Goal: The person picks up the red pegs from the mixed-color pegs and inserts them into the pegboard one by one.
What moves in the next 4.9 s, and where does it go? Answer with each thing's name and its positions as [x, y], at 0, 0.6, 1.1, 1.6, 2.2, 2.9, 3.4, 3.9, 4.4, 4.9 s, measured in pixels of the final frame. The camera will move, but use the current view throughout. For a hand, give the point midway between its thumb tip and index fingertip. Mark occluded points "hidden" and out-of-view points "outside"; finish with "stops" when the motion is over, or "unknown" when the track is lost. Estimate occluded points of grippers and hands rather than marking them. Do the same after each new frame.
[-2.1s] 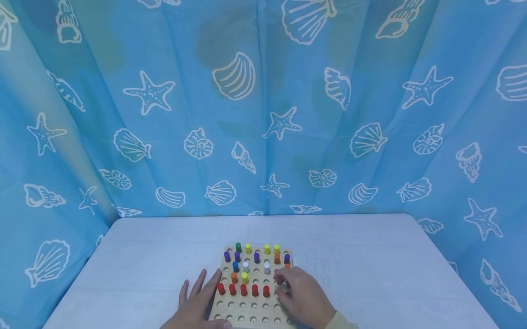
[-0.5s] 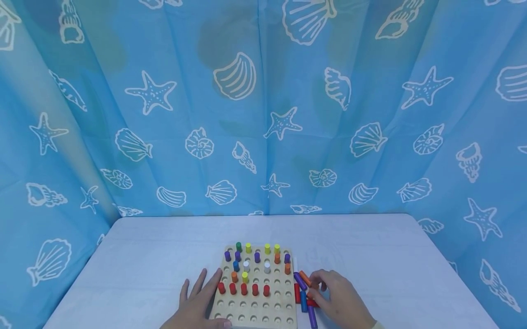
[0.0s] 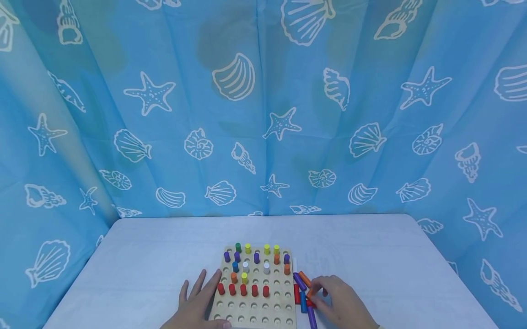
red peg: [311, 302] [311, 302] [315, 303] [315, 303] [313, 300] [312, 294] [308, 290] [302, 286] [298, 285] [292, 284]
right hand: [311, 288] [310, 294] [310, 298] [311, 301] [310, 297] [308, 291] [306, 287] [302, 284] [296, 281] [291, 281]

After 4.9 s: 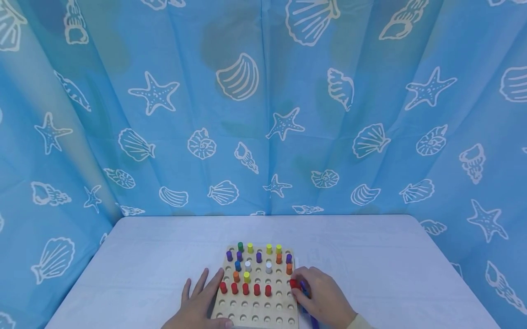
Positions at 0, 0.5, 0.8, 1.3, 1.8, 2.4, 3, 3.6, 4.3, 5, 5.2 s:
red peg: [295, 284] [289, 284] [286, 285] [282, 287] [282, 289] stops
right hand: [293, 280] [288, 281] [286, 283] [283, 284] [283, 285] [282, 285] [282, 285] [281, 286] [290, 281] [295, 281] [296, 282]

